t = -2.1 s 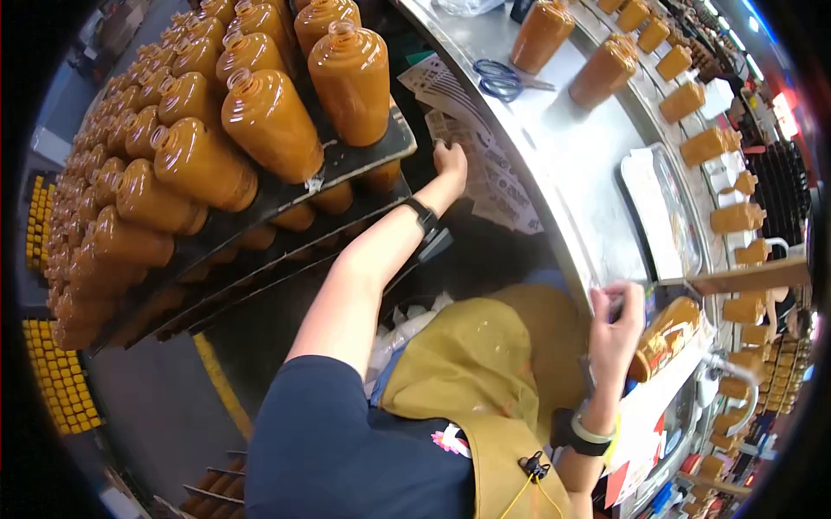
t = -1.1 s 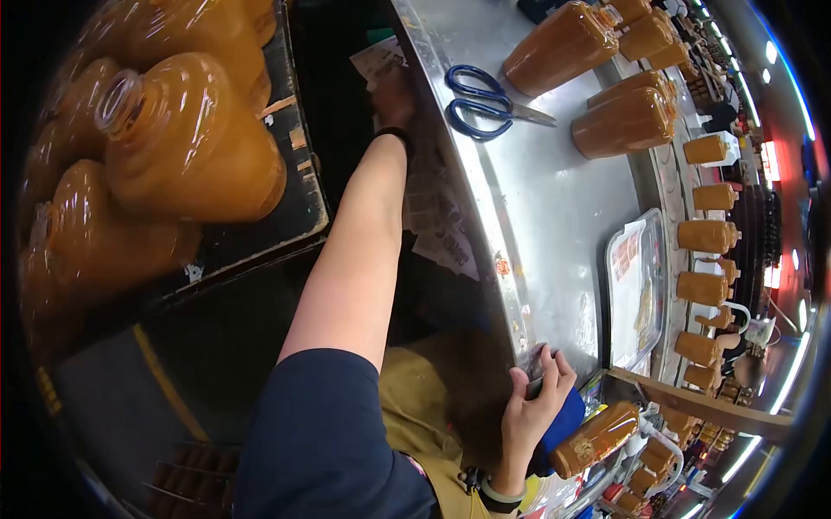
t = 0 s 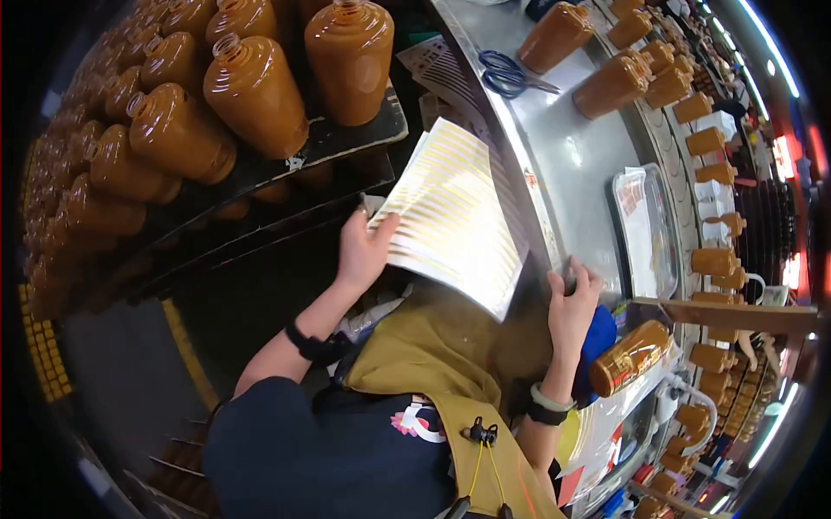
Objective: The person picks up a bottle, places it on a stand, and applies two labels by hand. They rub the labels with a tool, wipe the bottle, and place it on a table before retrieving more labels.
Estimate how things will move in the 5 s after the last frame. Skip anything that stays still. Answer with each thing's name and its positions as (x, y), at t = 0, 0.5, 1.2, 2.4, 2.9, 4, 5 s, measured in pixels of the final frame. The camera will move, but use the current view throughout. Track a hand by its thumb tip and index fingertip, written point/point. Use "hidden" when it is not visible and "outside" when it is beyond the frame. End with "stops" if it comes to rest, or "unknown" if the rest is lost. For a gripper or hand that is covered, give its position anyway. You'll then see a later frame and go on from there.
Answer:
dark flat scraper card: (569, 278) (563, 284) (568, 280) (562, 346) (581, 302) (539, 359) (644, 373)
white sheets with gold stripes: (454, 218) outside outside outside hidden hidden hidden
left hand: (395, 216)/(389, 210) (454, 29)/(442, 23) outside (452, 86)/(445, 81) (444, 72)/(436, 72) (462, 164)/(472, 167) (597, 388)/(641, 332)
right hand: (553, 276)/(575, 261) (551, 279)/(573, 264) (544, 281)/(568, 264) (549, 330)/(550, 319) (568, 290)/(569, 277) (520, 341)/(531, 325) (633, 387)/(642, 376)

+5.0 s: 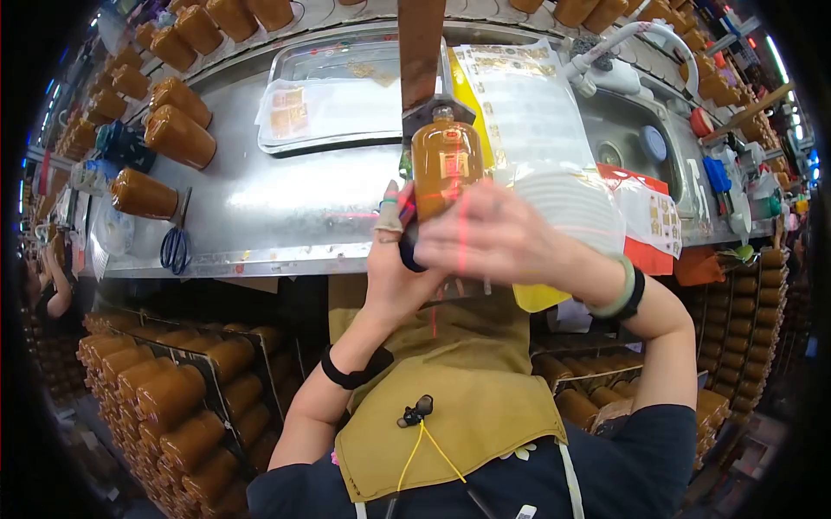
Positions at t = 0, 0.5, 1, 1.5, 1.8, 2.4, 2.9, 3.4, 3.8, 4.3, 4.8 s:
brown ceramic bottle with gold lettering: (447, 169) (450, 191) (450, 194) (454, 189) (449, 182) (448, 187) stops
dark flat scraper card: (458, 204) (514, 119) (498, 100) (481, 80) (481, 103) (480, 149) (479, 188) (477, 189) (475, 190) (569, 211) (614, 196)
left hand: (462, 263)/(403, 183) (456, 258)/(410, 189) (449, 258)/(395, 186) (471, 202)/(437, 152) (453, 287)/(402, 177) (455, 251)/(412, 191) (445, 254)/(412, 192) (444, 251)/(408, 191) (452, 259)/(412, 196) (456, 255)/(432, 186) (446, 254)/(432, 187)
right hand: (457, 246)/(429, 243) (516, 123)/(516, 99) (466, 152)/(438, 145) (490, 77)/(480, 54) (445, 256)/(426, 252) (477, 226)/(460, 230) (498, 187)/(491, 177) (473, 276)/(460, 270) (491, 193)/(487, 177) (544, 214)/(565, 210) (645, 189)/(647, 175)

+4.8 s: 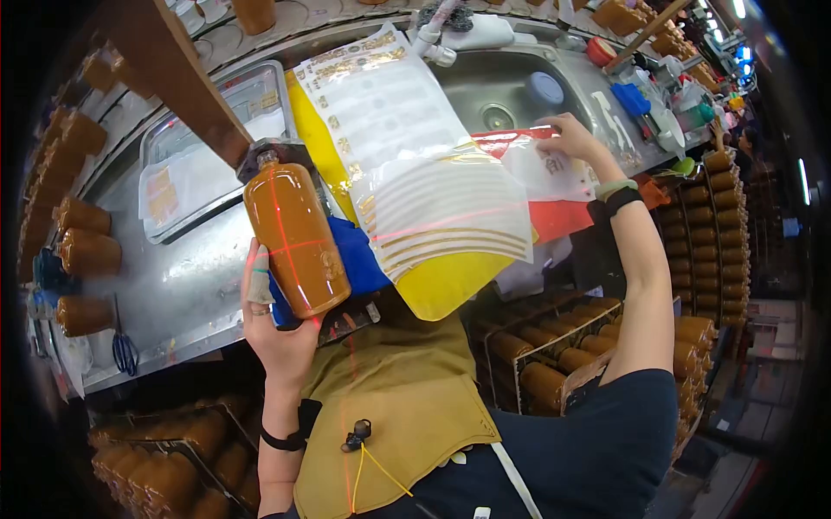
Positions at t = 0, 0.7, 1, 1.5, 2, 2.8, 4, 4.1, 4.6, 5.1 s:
dark flat scraper card: (494, 167) (547, 133) (523, 153) (457, 210) (348, 305) (330, 188) (327, 184) (326, 185) (328, 183) (334, 206)
square gold label decal: hidden hidden hidden hidden (230, 221) (293, 214) (285, 215) stops
small white sheet of square gold decals: (552, 170) (553, 168) (556, 171) (533, 174) stops
left hand: (314, 299)/(265, 247) (307, 318)/(236, 248) (201, 213)/(176, 204) (203, 211)/(206, 197) (236, 234)/(220, 214) (294, 261)/(261, 215) (278, 245)/(249, 202) (267, 241)/(251, 202) (269, 243)/(257, 206) (274, 247)/(253, 204)
right hand: (544, 141)/(543, 125) (545, 123)/(546, 124) (556, 148)/(564, 128) (335, 324)/(298, 302) (323, 303)/(307, 278) (280, 211)/(297, 165) (275, 214)/(296, 166) (273, 215)/(293, 165) (276, 213)/(296, 163) (320, 179)/(312, 156)

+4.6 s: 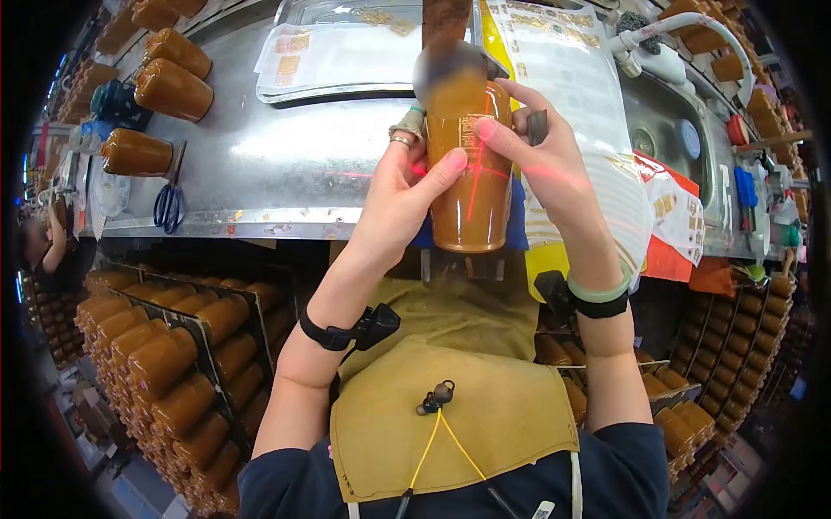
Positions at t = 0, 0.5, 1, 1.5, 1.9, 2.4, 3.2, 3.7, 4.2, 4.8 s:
dark flat scraper card: (536, 127) (541, 153) (498, 229) (496, 230) (543, 179) (537, 146) (548, 161) (535, 129) (516, 78) hidden
left hand: (460, 154)/(445, 109) (464, 162)/(442, 105) (464, 161)/(441, 104) (462, 157)/(444, 106) (416, 125)/(422, 102) (466, 151)/(433, 95) (363, 115)/(397, 100) (477, 178)/(438, 101) (483, 175)/(434, 104) (463, 120)/(443, 77)
right hand: (478, 127)/(497, 89) (548, 120)/(533, 93) (500, 206)/(495, 184) (496, 206)/(496, 184) (551, 165)/(537, 147) (490, 137)/(505, 135) (509, 113)/(508, 130) (485, 128)/(506, 130) (528, 91)/(511, 55) (495, 255)/(472, 240)

